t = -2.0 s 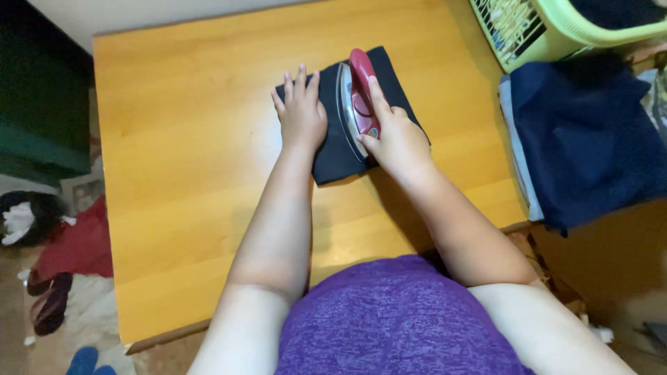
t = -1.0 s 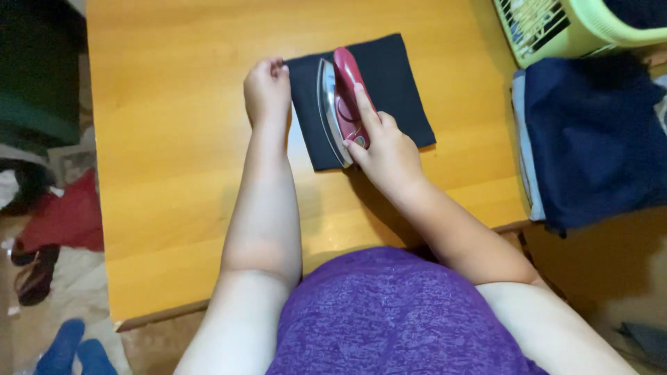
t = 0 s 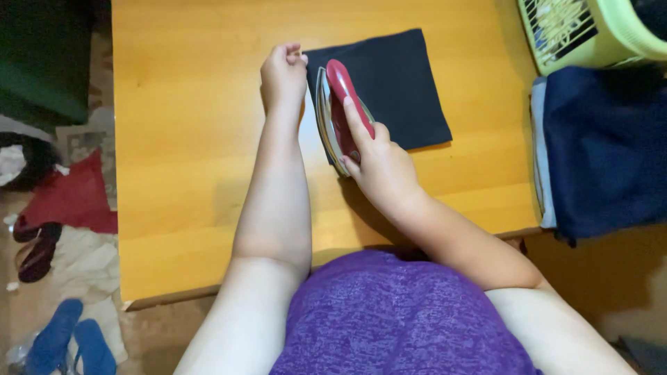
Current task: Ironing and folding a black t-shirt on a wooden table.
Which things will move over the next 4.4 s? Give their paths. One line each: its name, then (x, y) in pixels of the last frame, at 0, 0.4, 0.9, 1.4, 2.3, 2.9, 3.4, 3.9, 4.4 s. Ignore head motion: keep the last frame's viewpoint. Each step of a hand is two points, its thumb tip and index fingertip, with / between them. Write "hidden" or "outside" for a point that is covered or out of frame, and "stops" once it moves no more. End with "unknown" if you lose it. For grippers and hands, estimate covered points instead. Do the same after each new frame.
red and silver clothes iron: (343, 118) (334, 76) (339, 108) (342, 69) (356, 80) (363, 107) (357, 36) (375, 104) (361, 31)
left hand: (303, 55)/(297, 46) (290, 58)/(292, 46) (291, 56)/(292, 47) (298, 55)/(293, 52) (304, 58)/(298, 45) (306, 57)/(305, 46) (312, 54)/(305, 42) (318, 53)/(307, 42) (324, 56)/(305, 40)
right hand: (341, 159)/(350, 97) (333, 110)/(346, 40) (339, 147)/(347, 84) (340, 103)/(355, 32) (348, 113)/(375, 40) (355, 149)/(376, 85) (351, 77)/(373, 1) (370, 147)/(392, 80) (355, 72)/outside

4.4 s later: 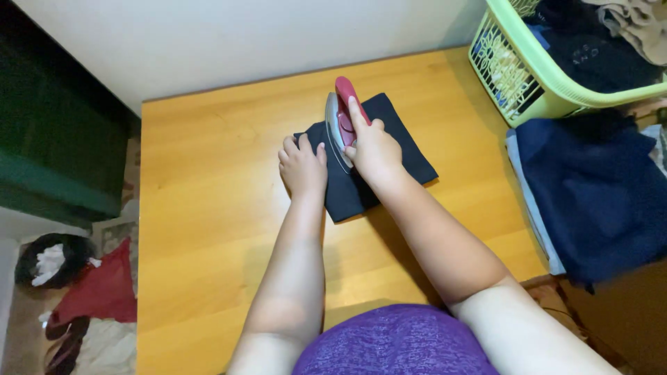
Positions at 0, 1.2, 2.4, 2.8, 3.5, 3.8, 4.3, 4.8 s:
red and silver clothes iron: (346, 125) (362, 133) (385, 171) (365, 119) (383, 162) (370, 113) (393, 169) (386, 110)
left hand: (321, 145)/(303, 135) (330, 149)/(324, 127) (340, 153)/(332, 132) (349, 159)/(340, 134) stops
right hand: (346, 156)/(353, 98) (363, 168)/(371, 108) (384, 207)/(393, 150) (365, 148)/(373, 89) (383, 196)/(393, 137) (369, 145)/(378, 84) (392, 204)/(404, 147) (382, 139)/(398, 79)

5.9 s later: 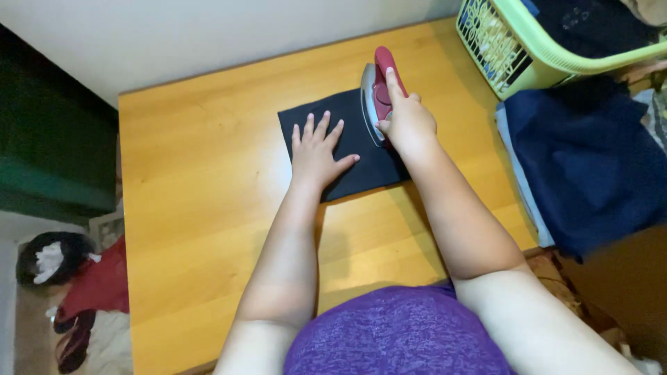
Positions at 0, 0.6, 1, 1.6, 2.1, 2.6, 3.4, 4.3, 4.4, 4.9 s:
red and silver clothes iron: (382, 97) (395, 131) (386, 106) (387, 118) (384, 137) (378, 116) (384, 151) (372, 150) (370, 138) (358, 111)
left hand: (357, 162)/(341, 124) (357, 163)/(341, 124) (357, 162)/(340, 123) (356, 161)/(337, 120) (346, 149)/(328, 119) (311, 136)/(294, 113) (326, 144)/(316, 119) (321, 141)/(314, 119) (321, 141)/(314, 119) (316, 136)/(310, 116)
right hand: (379, 133)/(393, 72) (390, 162)/(409, 101) (383, 141)/(399, 82) (383, 151)/(399, 88) (385, 172)/(395, 112) (374, 146)/(391, 83) (380, 184)/(396, 122) (367, 184)/(381, 123) (365, 170)/(380, 111) (360, 148)/(366, 87)

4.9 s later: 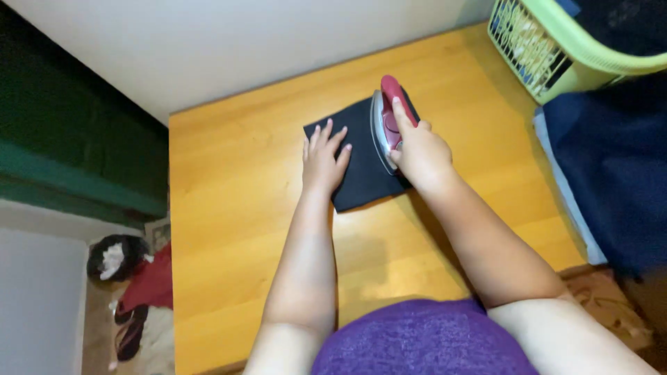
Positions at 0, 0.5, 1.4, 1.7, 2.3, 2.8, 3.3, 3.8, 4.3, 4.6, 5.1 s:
red and silver clothes iron: (392, 124) (390, 136) (381, 145) (374, 114) (380, 150) (375, 128) (379, 146) (376, 128) (378, 138) (370, 110) (388, 159)
right hand: (393, 159)/(400, 100) (388, 168)/(397, 106) (381, 178)/(387, 118) (372, 147)/(375, 87) (380, 182)/(385, 123) (375, 162)/(379, 103) (377, 180)/(384, 118) (375, 165)/(380, 105) (381, 171)/(384, 107) (369, 146)/(375, 83) (387, 194)/(393, 132)

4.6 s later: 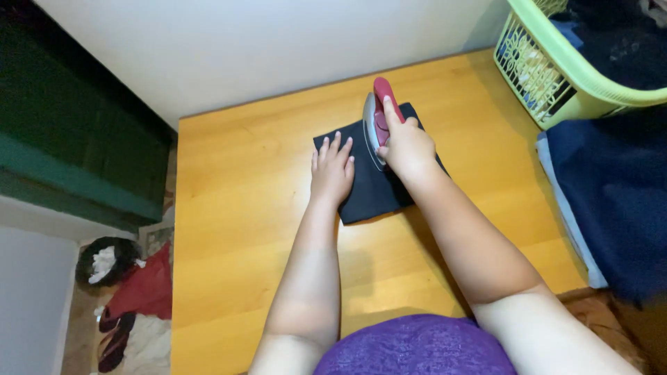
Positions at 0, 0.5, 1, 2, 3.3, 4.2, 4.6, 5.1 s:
red and silver clothes iron: (382, 124) (399, 171) (389, 124) (394, 133) (406, 172) (396, 168) (383, 158) (383, 165)
left hand: (352, 160)/(350, 140) (351, 156)/(350, 136) (352, 159)/(351, 138) (351, 158)/(316, 140) (358, 163)/(329, 141) (334, 159)/(324, 142) (338, 159)/(330, 140) (337, 160)/(331, 143)
right hand: (379, 157)/(389, 99) (395, 205)/(406, 145) (383, 158)/(397, 101) (388, 167)/(402, 110) (402, 207)/(414, 152) (393, 200)/(403, 146) (379, 185)/(391, 128) (380, 196)/(390, 141)

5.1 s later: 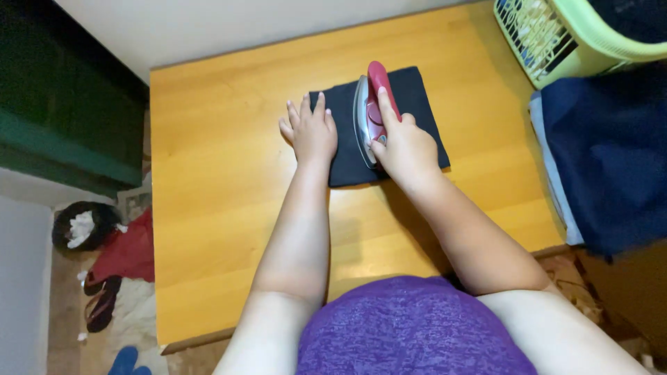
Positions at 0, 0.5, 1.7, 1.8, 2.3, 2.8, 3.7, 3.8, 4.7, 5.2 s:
red and silver clothes iron: (375, 116) (365, 108) (352, 95) (356, 109) (360, 114) (358, 106) (360, 99) (364, 116) (374, 107) (381, 103)
left hand: (328, 114)/(321, 96) (329, 113)/(322, 93) (328, 116)/(322, 98) (327, 115)/(321, 97) (327, 112)/(318, 93) (329, 116)/(320, 98) (329, 116)/(322, 97) (328, 116)/(320, 94) (338, 117)/(333, 96) (341, 117)/(336, 93)
right hand: (372, 148)/(384, 89) (362, 138)/(374, 76) (350, 129)/(358, 66) (355, 144)/(362, 82) (357, 146)/(369, 82) (358, 143)/(365, 81) (357, 135)/(367, 73) (362, 154)/(370, 94) (370, 143)/(381, 82) (375, 137)/(388, 70)

